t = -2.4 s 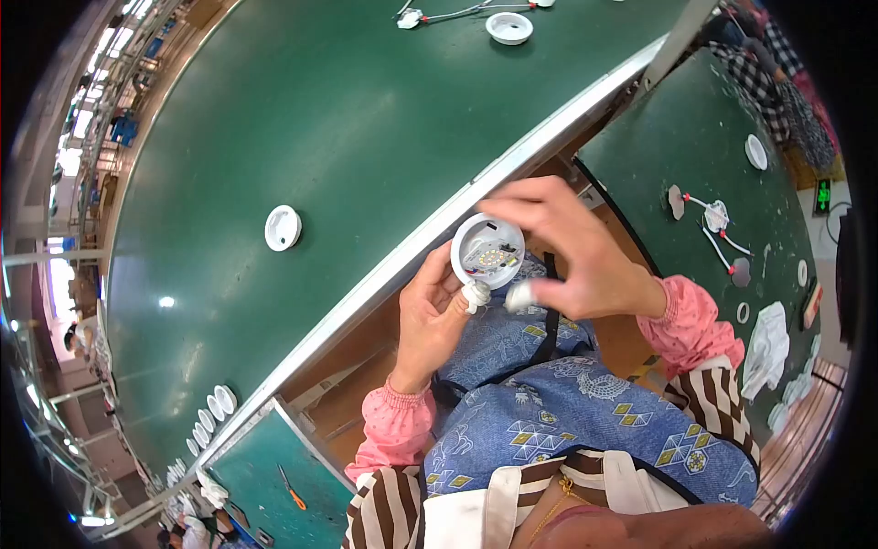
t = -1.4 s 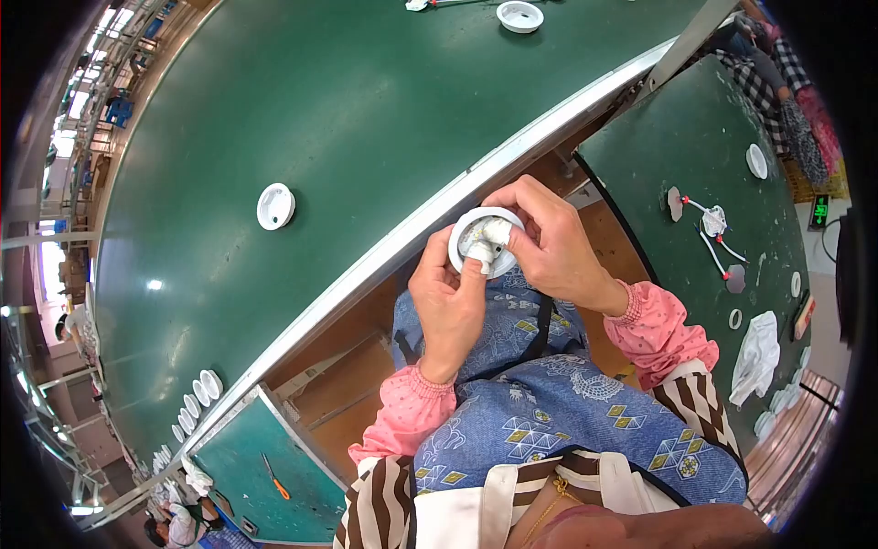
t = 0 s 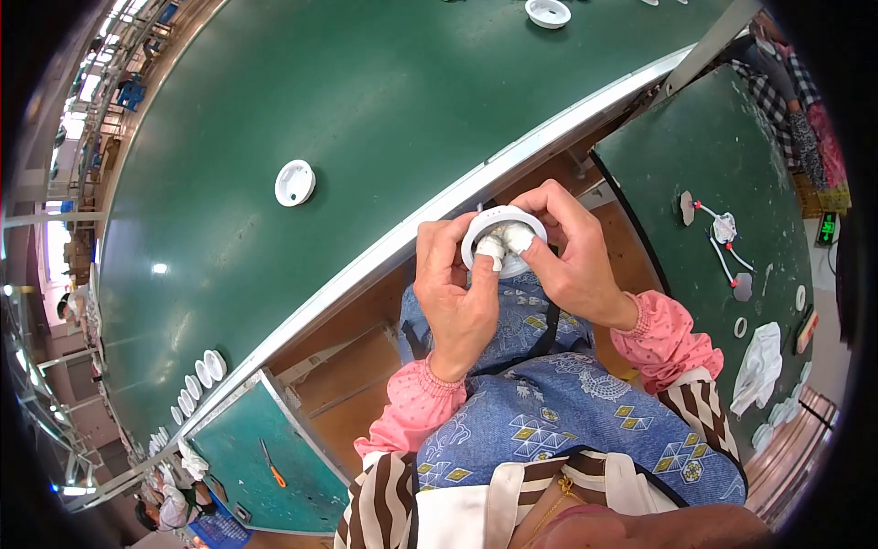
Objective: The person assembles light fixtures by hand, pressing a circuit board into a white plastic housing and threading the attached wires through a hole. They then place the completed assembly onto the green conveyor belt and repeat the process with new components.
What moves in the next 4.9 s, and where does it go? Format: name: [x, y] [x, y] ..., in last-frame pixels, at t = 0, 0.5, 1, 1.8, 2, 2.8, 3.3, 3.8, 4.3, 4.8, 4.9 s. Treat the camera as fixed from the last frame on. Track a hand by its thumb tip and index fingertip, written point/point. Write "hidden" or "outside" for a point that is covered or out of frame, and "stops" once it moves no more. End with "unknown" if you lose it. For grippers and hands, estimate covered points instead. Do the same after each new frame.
white round housing with fitted board and wire: [503, 240] [513, 224] [506, 248] [497, 240] [503, 234] [526, 223] [520, 253] [536, 233] [524, 267] [527, 257] [518, 248]
left hand: [489, 250]/[476, 213] [498, 242]/[481, 195] [490, 258]/[492, 221] [478, 235]/[482, 204] [483, 231]/[490, 198] [496, 236]/[500, 222] [480, 234]/[493, 227] [432, 247]/[421, 190] [452, 208]/[476, 227] [485, 240]/[495, 251] [481, 221]/[489, 237]
right hand: [523, 234]/[518, 218] [528, 214]/[524, 201] [518, 239]/[510, 222] [511, 230]/[510, 218] [515, 225]/[514, 212] [540, 201]/[517, 181] [511, 220]/[505, 232] [541, 179]/[512, 208] [520, 212]/[502, 245] [516, 223]/[501, 235] [514, 217]/[493, 218]

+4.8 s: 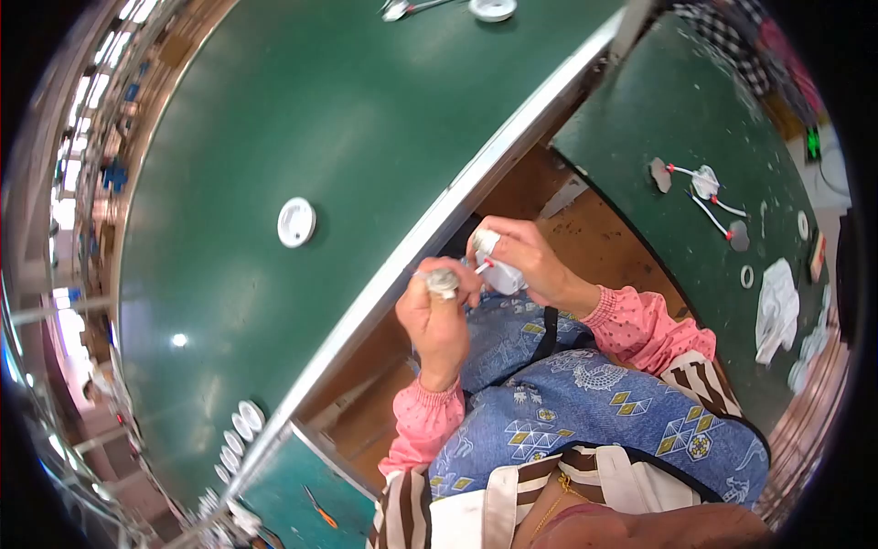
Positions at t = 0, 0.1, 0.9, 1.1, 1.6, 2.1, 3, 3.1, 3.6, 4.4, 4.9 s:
white round housing with fitted board and wire: [501, 272] [492, 264] [419, 79] stops
white round plastic housing: [296, 222] [296, 222] [296, 222] [296, 222] [296, 222] [296, 222] [296, 222] [296, 222] [296, 222] [302, 205] [366, 223]
LED circuit board with white wire: [660, 174] [660, 174] [669, 160] [655, 211] [551, 217] [517, 267] [497, 265] [495, 274] [518, 235] [545, 173] [482, 201]
left hand: [446, 271]/[462, 278] [438, 255]/[451, 267] [383, 81]/[364, 63] [531, 167]/[526, 108] [484, 235]/[488, 218] [487, 290]/[507, 301] [480, 291]/[484, 285] [474, 292]/[486, 302] [457, 287]/[458, 277] [310, 219]/[277, 182] [390, 250]/[346, 190]
right hand: [480, 243]/[471, 257] [479, 238]/[461, 242] [698, 164]/[688, 147] [649, 174]/[638, 169] [593, 180]/[549, 181] [515, 255]/[504, 252] [486, 259]/[477, 254] [483, 266]/[473, 261] [509, 226]/[494, 223] [543, 169]/[521, 155] [474, 188]/[460, 169]

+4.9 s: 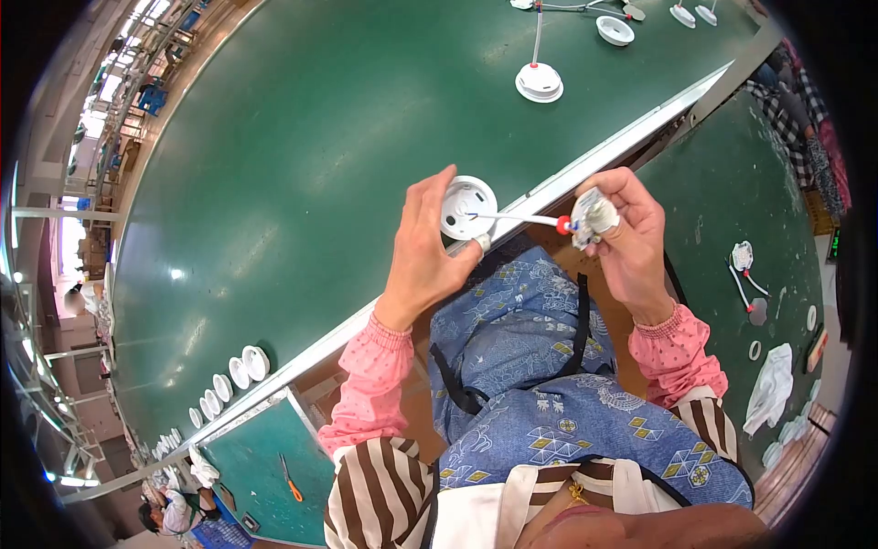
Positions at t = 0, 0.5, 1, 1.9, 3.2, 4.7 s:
white round plastic housing: [468, 207] [506, 228] [546, 251] [541, 262] [572, 280] [559, 286]
LED circuit board with white wire: [590, 221] [549, 250] [550, 256] [560, 266] [580, 285] hidden
left hand: [474, 240]/[452, 168] [507, 264]/[501, 185] [544, 286]/[545, 202] [552, 301]/[531, 224] [557, 306]/[558, 306] [560, 319]/[562, 337]
right hand: [597, 209]/[583, 188] [555, 246]/[545, 222] [570, 253]/[559, 235] [584, 270]/[576, 256] [600, 291]/[587, 258] [550, 287]/[548, 274]

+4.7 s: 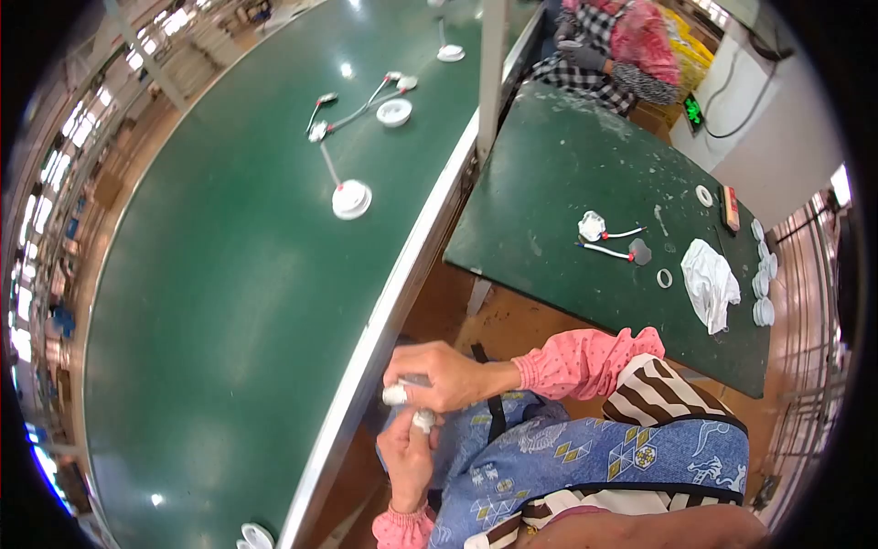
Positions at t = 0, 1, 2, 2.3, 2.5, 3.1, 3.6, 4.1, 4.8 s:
white round plastic housing: [410, 388] [353, 443] [341, 427] [342, 408] [340, 404] [343, 396] [355, 386] [376, 387] [377, 361]
LED circuit board with white wire: hidden hidden [343, 425] [345, 407] [343, 404] [345, 396] [355, 385] [374, 387] [376, 363]
left hand: [428, 410]/[442, 420] [372, 464]/[378, 457] [359, 446]/[315, 426] [363, 431]/[315, 413] [360, 427]/[310, 411] [361, 410]/[319, 390] [358, 392]/[336, 374] [376, 393]/[356, 372] [385, 388]/[344, 366]
right hand: [400, 395]/[395, 386] [358, 465]/[330, 438] [367, 395]/[326, 395] [365, 381]/[349, 382] [361, 378]/[351, 378] [360, 375]/[348, 376] [368, 363]/[348, 347] [376, 374]/[363, 368] [382, 351]/[369, 339]

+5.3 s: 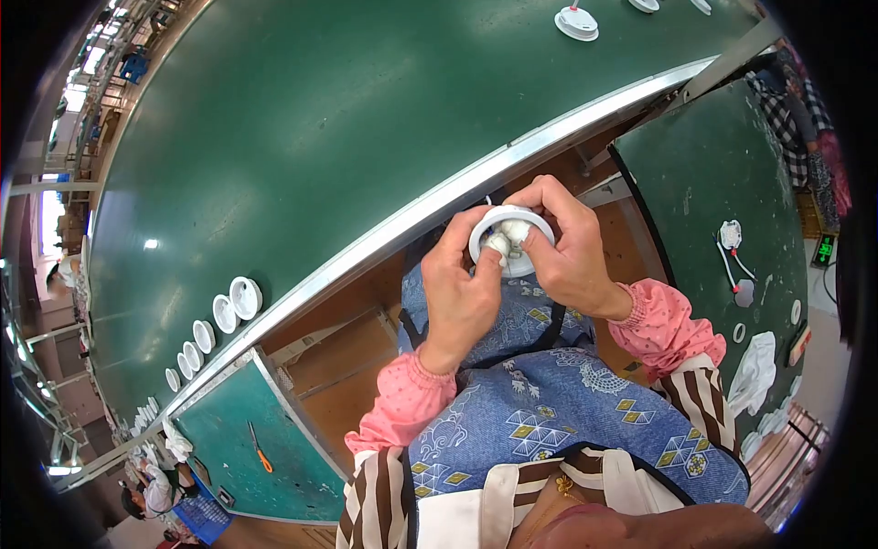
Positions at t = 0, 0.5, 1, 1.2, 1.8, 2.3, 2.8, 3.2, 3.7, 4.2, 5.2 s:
white round plastic housing: [510, 240] [508, 218] [506, 226] [515, 221] [516, 226] [535, 203] [544, 210] [545, 229] [545, 222] [500, 63] [514, 32]
LED circuit board with white wire: [509, 240] [507, 218] [504, 225] [511, 221] [514, 227] [534, 205] hidden hidden hidden hidden hidden
LED circuit board with white wire: [730, 233] [730, 233] [730, 233] [730, 233] [730, 233] [730, 233] [730, 233] [730, 233] [730, 233] [730, 233] [644, 138]
left hand: [494, 244]/[492, 212] [491, 228]/[488, 187] [485, 226]/[489, 192] [491, 223]/[494, 186] [495, 221]/[500, 195] [478, 223]/[474, 177] [518, 226]/[526, 214] [508, 217]/[523, 211] [500, 219]/[518, 208] [485, 52]/[482, 48] [642, 181]/[645, 154]
right hand: [519, 225]/[515, 212] [517, 203]/[517, 192] [514, 215]/[513, 199] [523, 209]/[522, 194] [523, 217]/[525, 205] [536, 192]/[527, 181] [541, 190]/[520, 171] [541, 194]/[521, 205] [538, 181]/[516, 199] [696, 228]/[700, 214] [693, 136]/[684, 115]

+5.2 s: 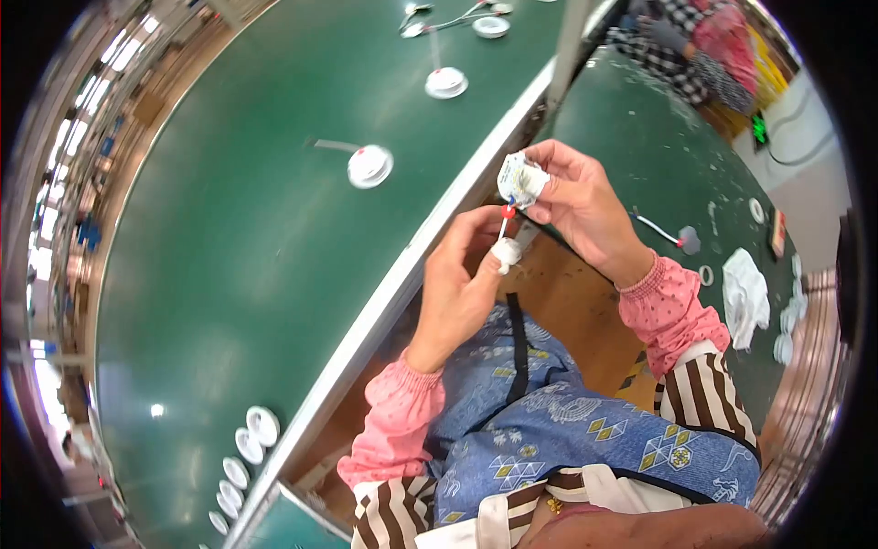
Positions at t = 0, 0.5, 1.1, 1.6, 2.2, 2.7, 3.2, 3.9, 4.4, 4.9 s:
LED circuit board with white wire: [520, 180] [481, 265] [492, 289] [497, 305] [491, 304] [501, 290] [485, 321] [490, 247] [472, 262] [491, 232]
white round plastic housing: [262, 425] [262, 425] [262, 425] [262, 425] [262, 425] [262, 425] [262, 425] [265, 406] [266, 397] [319, 315]
left hand: [505, 243]/[502, 215] [450, 315]/[464, 302] [464, 334]/[460, 309] [463, 333]/[464, 318] [468, 343]/[474, 333] [454, 338]/[464, 323] [387, 370]/[390, 348] [284, 374]/[251, 353] [285, 404]/[250, 365] [325, 353]/[276, 317]
right hand: [532, 176]/[519, 160] [462, 274]/[461, 269] [475, 295]/[470, 294] [484, 304]/[479, 306] [480, 305]/[473, 307] [477, 305]/[470, 302] [443, 356]/[446, 343] [455, 274]/[443, 274] [433, 287]/[421, 289] [455, 247]/[442, 247]

